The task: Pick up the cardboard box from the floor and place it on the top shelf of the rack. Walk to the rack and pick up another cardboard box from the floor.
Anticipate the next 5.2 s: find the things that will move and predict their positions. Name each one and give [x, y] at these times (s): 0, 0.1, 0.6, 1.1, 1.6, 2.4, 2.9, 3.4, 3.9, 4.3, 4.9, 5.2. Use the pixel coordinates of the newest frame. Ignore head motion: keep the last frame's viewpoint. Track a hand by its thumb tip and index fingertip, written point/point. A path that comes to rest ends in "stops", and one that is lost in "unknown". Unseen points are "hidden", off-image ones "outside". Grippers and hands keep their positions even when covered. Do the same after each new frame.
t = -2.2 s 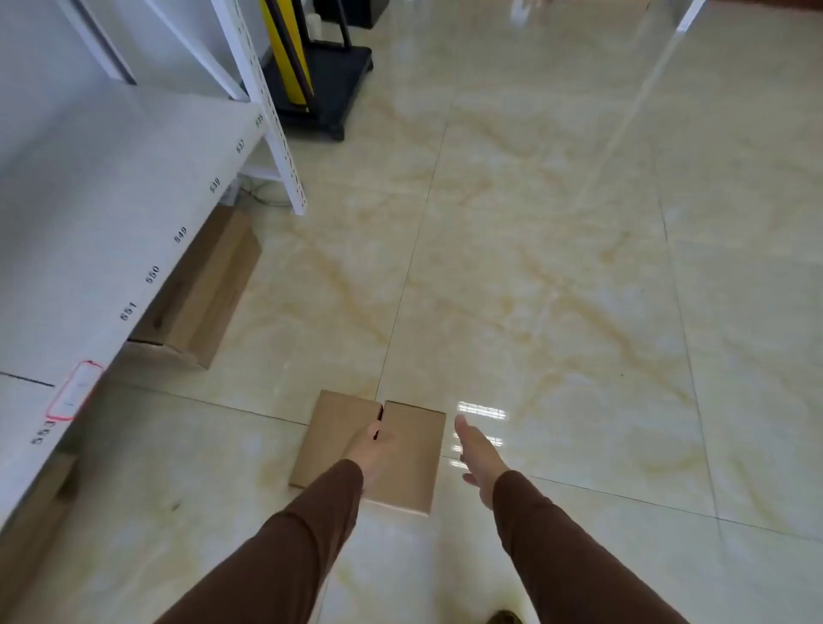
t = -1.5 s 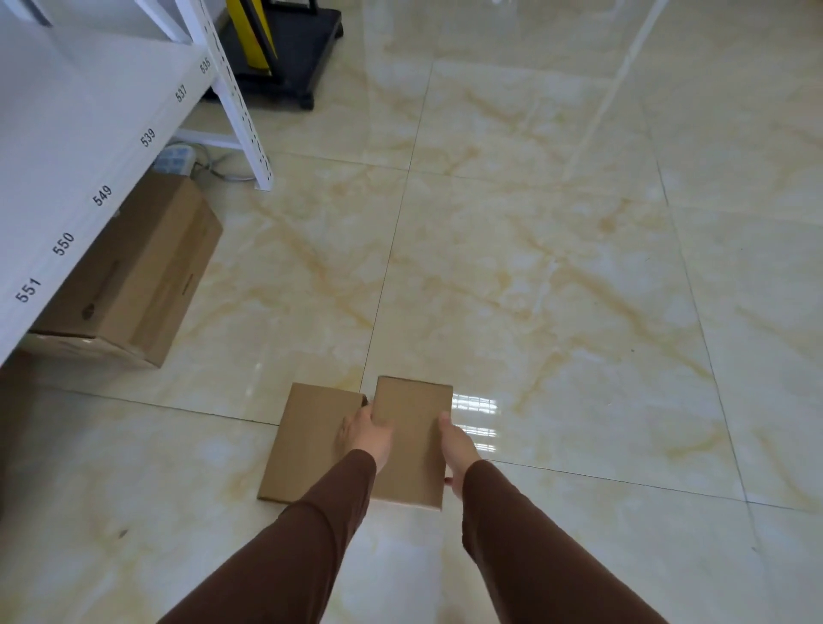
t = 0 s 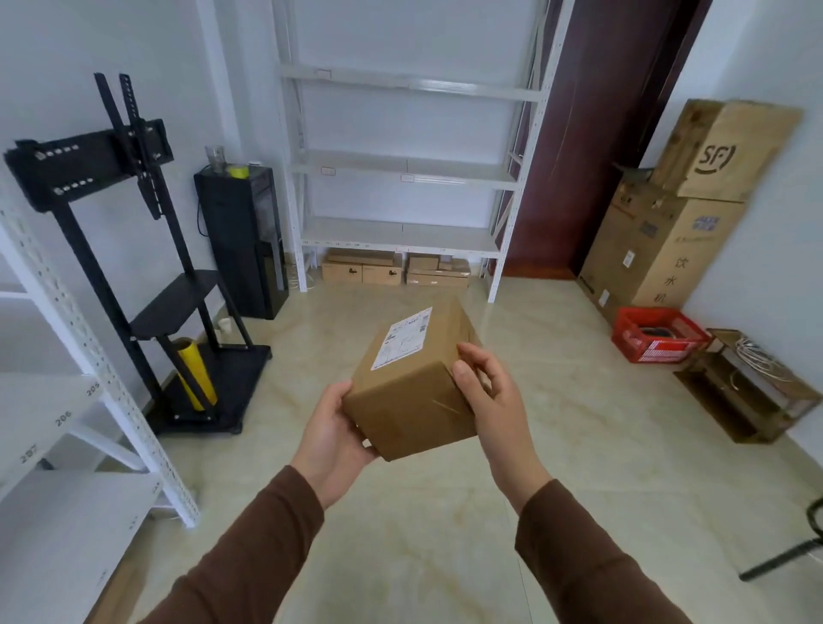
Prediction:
small brown cardboard box with shipping label: [414, 380] [413, 346] [449, 233] [416, 183] [380, 150] [347, 89] [334, 48] [332, 48] [331, 54] [328, 50] hidden hidden
left hand: [357, 383]/[388, 379] [364, 361]/[396, 358] [423, 252]/[422, 247] [408, 196]/[393, 185] [369, 161]/[361, 155] [338, 101]/[334, 96] [325, 56]/[323, 51] [322, 43]/[320, 40] [323, 45]/[319, 44] [310, 45]/[303, 37] [268, 91]/[265, 90] [268, 116]/[266, 113]
right hand: [458, 363]/[456, 344] [436, 341]/[441, 316] [479, 247]/[479, 244] [437, 202]/[434, 202] [395, 161]/[398, 159] [358, 99]/[361, 99] [343, 61]/[350, 54] [337, 50]/[341, 43] [337, 53]/[339, 48] [327, 46]/[327, 40] [279, 90]/[274, 89] [271, 111]/[268, 111]

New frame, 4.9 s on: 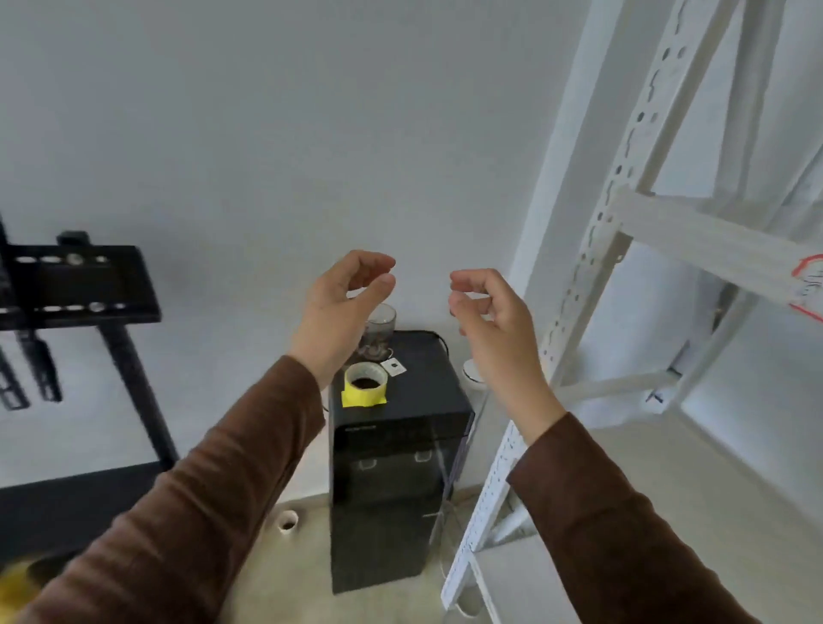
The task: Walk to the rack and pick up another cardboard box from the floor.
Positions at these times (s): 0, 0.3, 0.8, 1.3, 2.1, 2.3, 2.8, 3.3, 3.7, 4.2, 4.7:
left hand: [389, 283]/[394, 272] [115, 407]/[126, 388] unknown
right hand: [458, 290]/[450, 278] [239, 374]/[230, 367] unknown

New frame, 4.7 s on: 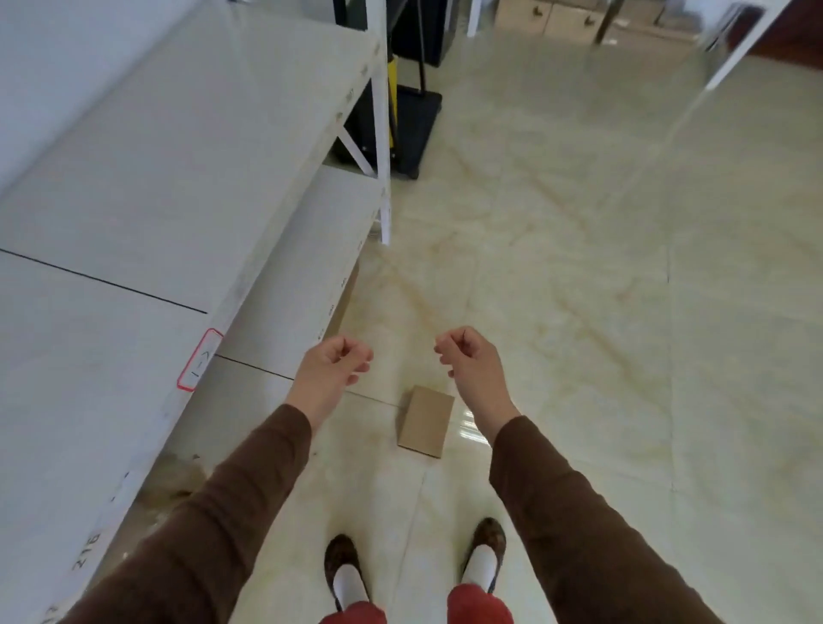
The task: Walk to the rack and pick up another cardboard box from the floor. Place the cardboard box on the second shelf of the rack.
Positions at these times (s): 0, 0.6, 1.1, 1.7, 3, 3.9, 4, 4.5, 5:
small brown cardboard box with shipping label: [426, 421] [426, 421] [425, 419] [464, 372] outside outside outside outside outside
left hand: [364, 351]/[367, 357] [408, 414]/[410, 404] [418, 416]/[407, 411] [451, 382]/[443, 363] outside outside outside outside outside
right hand: [439, 340]/[439, 352] [453, 404]/[454, 403] [446, 419]/[452, 424] [489, 386]/[481, 382] outside outside outside outside outside

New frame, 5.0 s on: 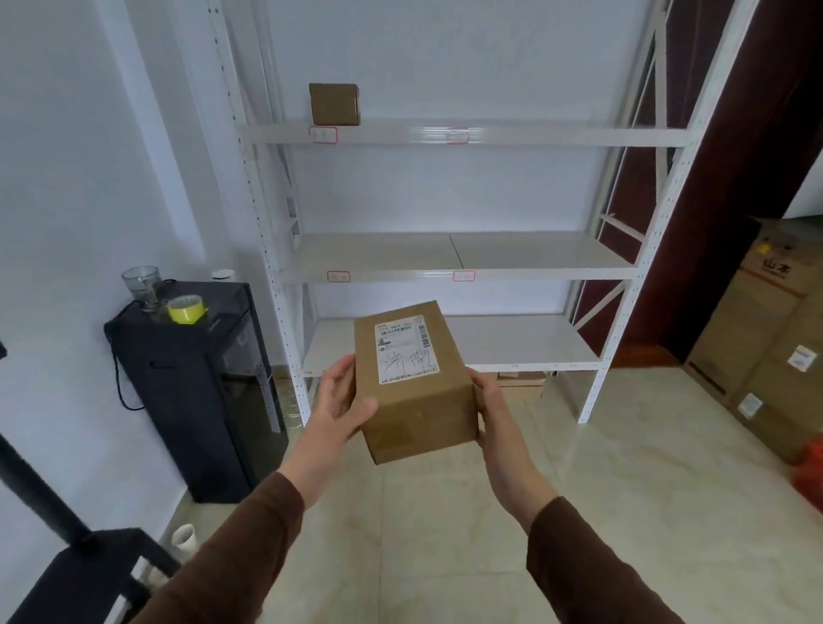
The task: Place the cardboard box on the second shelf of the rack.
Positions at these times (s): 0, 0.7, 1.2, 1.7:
small brown cardboard box with shipping label: [413, 380] [360, 264] [367, 233] [358, 231]
left hand: [376, 394]/[355, 354] [346, 272]/[338, 263] [354, 239]/[349, 235] [345, 234]/[342, 236]
right hand: [485, 375]/[458, 366] [380, 266]/[387, 269] [383, 237]/[383, 239] [374, 234]/[373, 235]

